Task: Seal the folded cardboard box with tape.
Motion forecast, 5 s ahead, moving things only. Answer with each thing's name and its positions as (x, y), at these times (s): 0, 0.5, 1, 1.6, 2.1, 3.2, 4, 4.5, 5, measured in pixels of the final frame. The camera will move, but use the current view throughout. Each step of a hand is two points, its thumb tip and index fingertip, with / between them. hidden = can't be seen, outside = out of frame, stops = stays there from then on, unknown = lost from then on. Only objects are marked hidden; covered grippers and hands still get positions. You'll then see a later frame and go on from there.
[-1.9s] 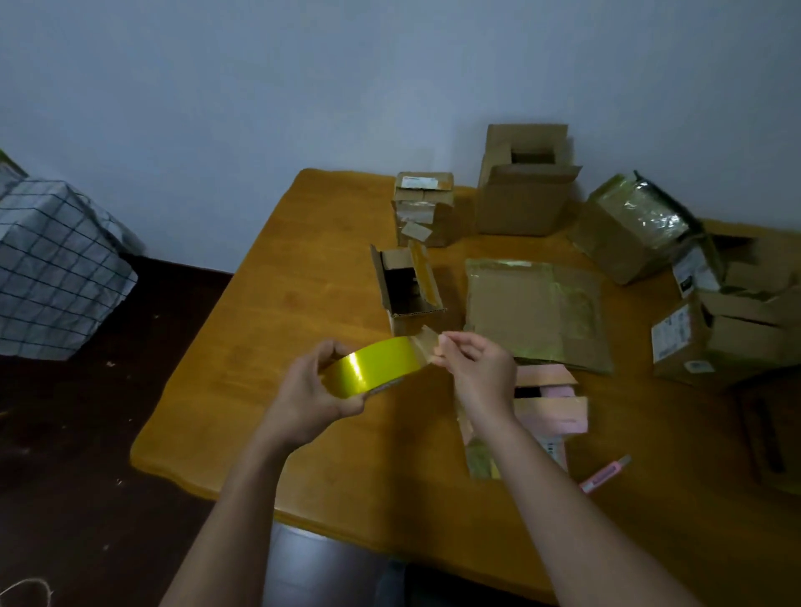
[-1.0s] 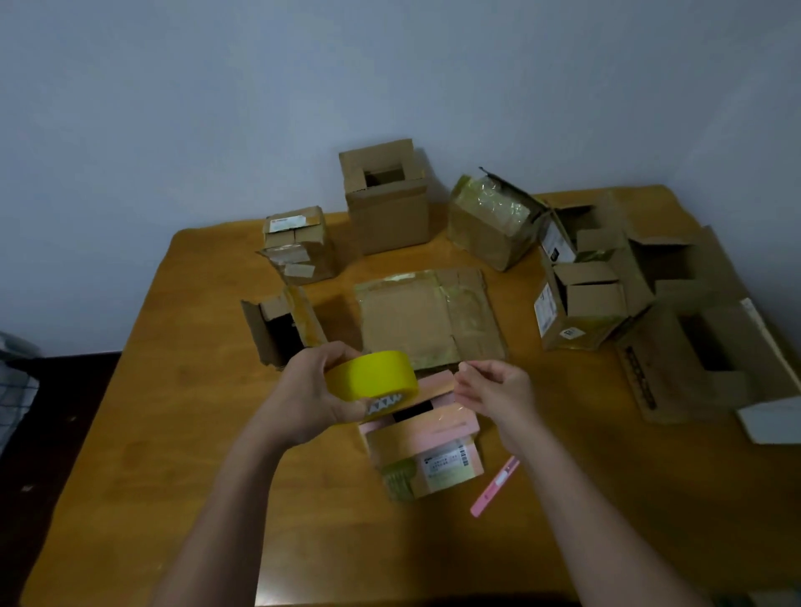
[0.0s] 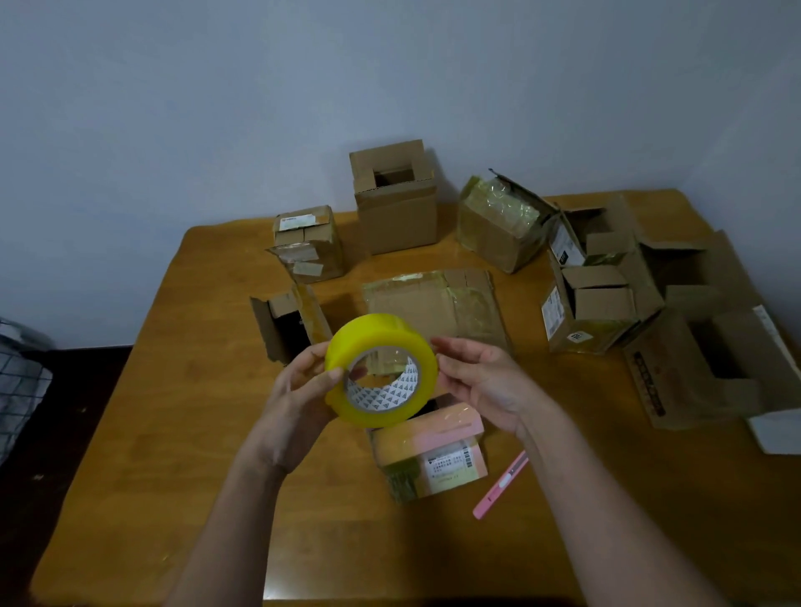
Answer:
yellow tape roll: (380, 372) (379, 380) (386, 377) (384, 382) (401, 380) (386, 382) (398, 383) (386, 406) (384, 408)
left hand: (348, 376)/(354, 350) (340, 366)/(363, 361) (339, 365)/(371, 359) (348, 375)/(380, 378) (400, 383)/(408, 371) (388, 394)/(399, 374) (400, 401)/(411, 377) (385, 395)/(394, 384) (379, 394)/(391, 386)
right hand: (435, 367)/(428, 343) (429, 365)/(422, 347) (432, 352)/(425, 341) (435, 342)/(425, 326) (415, 377)/(421, 336) (423, 365)/(419, 352) (396, 380)/(394, 329) (399, 397)/(397, 406) (399, 396)/(385, 403)

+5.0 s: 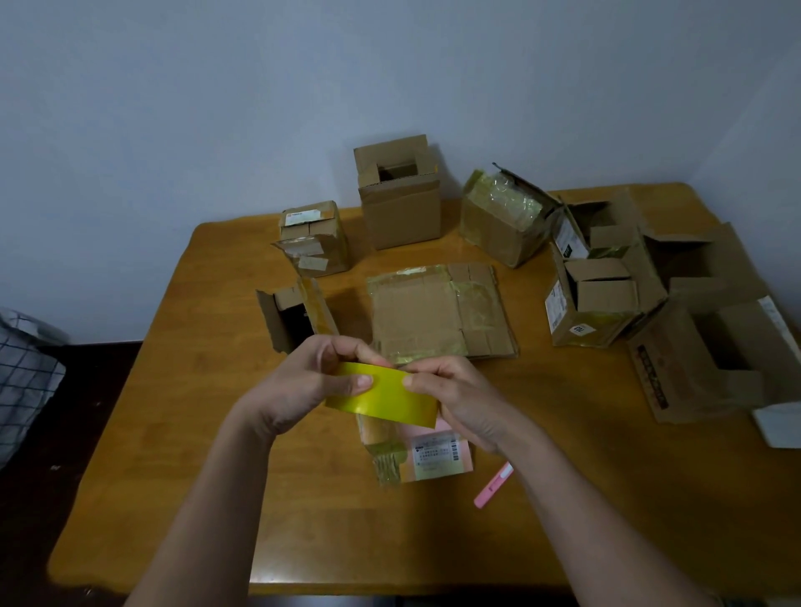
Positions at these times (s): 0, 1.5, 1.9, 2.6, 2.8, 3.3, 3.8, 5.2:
yellow tape roll: (383, 394) (393, 350) (389, 372) (411, 358) (418, 356) (420, 361) stops
left hand: (378, 380)/(390, 373) (401, 365)/(398, 328) (386, 366)/(401, 346) (386, 327)/(399, 301) (392, 330)/(406, 300) (410, 338)/(420, 306) (403, 332)/(416, 306) (418, 345)/(419, 304)
right hand: (398, 382)/(384, 389) (423, 341)/(419, 338) (415, 338)/(401, 320) (423, 323)/(395, 344) (424, 330)/(404, 341) (439, 350)/(425, 360) (434, 340)/(409, 345) (445, 362)/(428, 371)

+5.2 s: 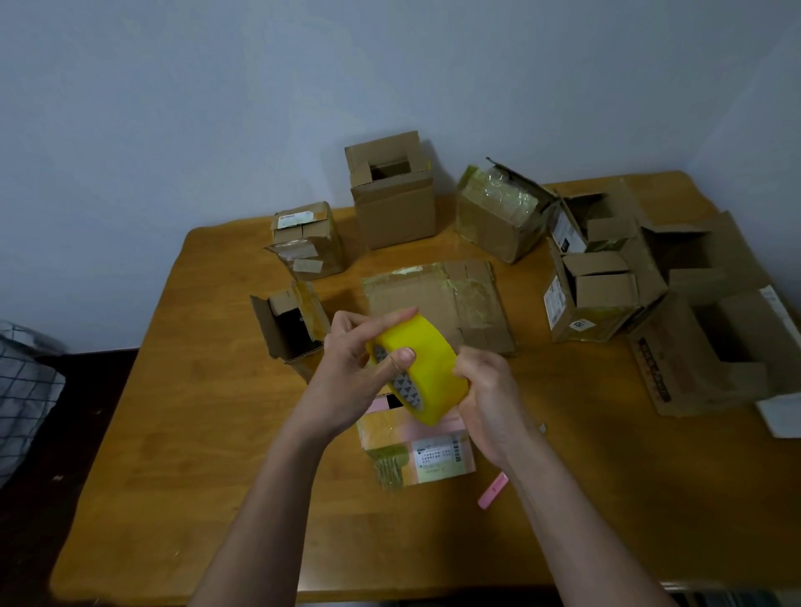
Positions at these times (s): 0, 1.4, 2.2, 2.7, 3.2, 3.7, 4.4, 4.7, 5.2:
yellow tape roll: (419, 368) (387, 348) (392, 348) (392, 355) (367, 370) (366, 378) (380, 406) stops
left hand: (415, 351)/(415, 308) (421, 387)/(375, 368) (430, 395)/(383, 369) (385, 365)/(367, 347) (363, 392)/(357, 339) (356, 392)/(359, 339) (367, 429)/(374, 373) (368, 427)/(366, 358) (374, 424)/(362, 359)
right hand: (443, 366)/(426, 377) (441, 342)/(438, 357) (453, 349)/(450, 359) (452, 360)/(458, 364) (479, 376)/(478, 363) (474, 373)/(477, 366) (476, 392)/(467, 386) (468, 398)/(466, 385) (452, 410)/(446, 388)

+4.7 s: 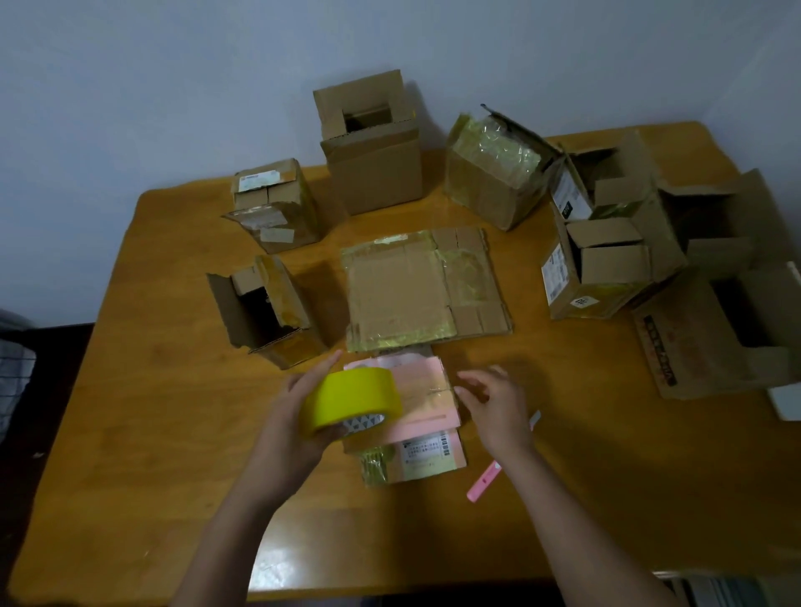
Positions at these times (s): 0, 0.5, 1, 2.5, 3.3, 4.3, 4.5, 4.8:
yellow tape roll: (352, 402) (351, 402) (289, 453) (301, 486) stops
pink utility knife: (501, 459) (501, 459) (501, 459) (501, 459) (495, 461) (381, 481) (393, 491) (464, 530)
left hand: (344, 427)/(339, 352) (350, 425)/(335, 353) (284, 471)/(282, 415) (322, 450)/(327, 445) (319, 436)/(324, 439) (320, 427)/(317, 441) stops
right hand: (457, 386)/(456, 371) (440, 401)/(433, 376) (416, 400)/(412, 374) (372, 441)/(397, 376) (503, 459)/(492, 431) (356, 470)/(371, 473) (367, 479)/(380, 482) (431, 500)/(438, 497)

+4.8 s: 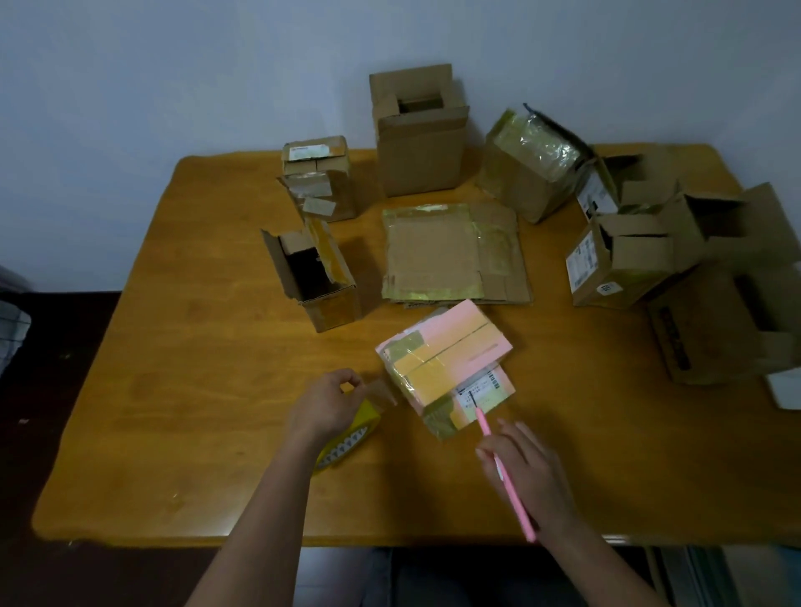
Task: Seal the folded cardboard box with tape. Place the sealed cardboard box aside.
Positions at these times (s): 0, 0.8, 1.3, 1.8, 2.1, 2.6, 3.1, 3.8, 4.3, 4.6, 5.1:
yellow tape roll: (343, 436) (341, 432) (318, 440) (321, 430) (274, 431) (263, 426) (310, 409) stops
small pink cardboard box: (446, 365) (443, 361) (446, 359) (448, 361) (448, 361) (448, 361) (446, 366) (446, 185) (406, 201) stops
pink utility knife: (504, 473) (489, 431) stops
brown cardboard box with old yellow tape: (454, 253) (454, 253) (454, 253) (454, 253) (454, 253) (454, 253) (454, 253) (454, 253) (455, 256) (457, 255) (492, 276)
left hand: (367, 380)/(364, 393) (373, 377)/(369, 389) (332, 391)/(332, 403) (335, 461)/(285, 378) (260, 456)/(261, 396) (277, 440)/(309, 377) (407, 346)/(418, 366) (409, 234)/(392, 194) (402, 234)/(379, 242) (411, 267)/(394, 269) (428, 249)/(400, 238)
right hand: (475, 444)/(480, 444) (380, 378)/(407, 346) (387, 388)/(406, 350) (355, 393)/(361, 402) (330, 407)/(336, 418) (362, 419)/(381, 417) (472, 319)/(495, 309) (492, 225)/(496, 196) (488, 245)/(496, 213) (509, 277)/(523, 253) (540, 228)/(543, 215)

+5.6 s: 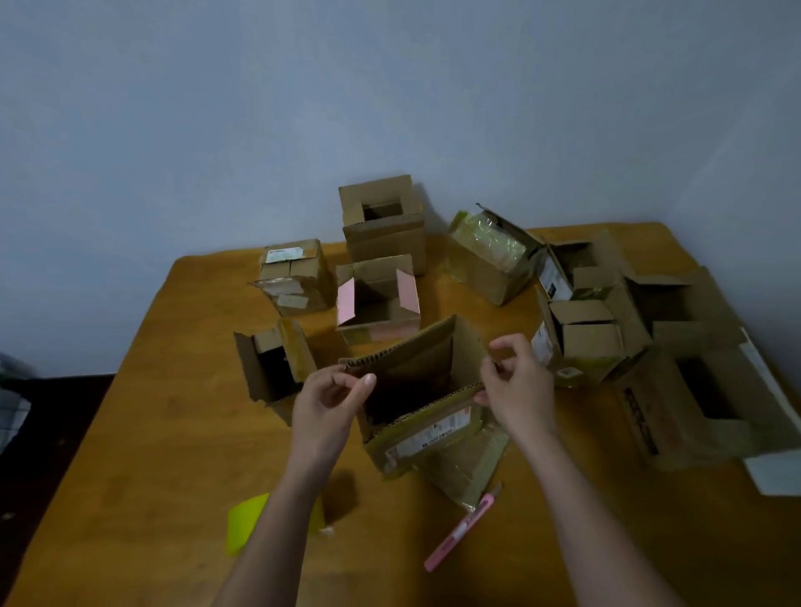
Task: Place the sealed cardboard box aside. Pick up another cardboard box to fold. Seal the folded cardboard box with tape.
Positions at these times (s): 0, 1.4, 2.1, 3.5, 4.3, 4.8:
yellow tape roll: (269, 521) (269, 521) (269, 521) (241, 532) (217, 551) (213, 551)
brown cardboard box with old yellow tape: (425, 398) (416, 429) (410, 430) (420, 432) stops
left hand: (369, 378)/(364, 390) (363, 440)/(364, 412) (321, 444)/(322, 416) (222, 559)/(210, 513) (165, 603)/(178, 535) outside/(170, 536)
right hand: (483, 358)/(485, 345) (457, 404)/(450, 390) (433, 408)/(425, 382) (306, 536)/(312, 506) (299, 534)/(302, 534) (303, 536)/(303, 536)

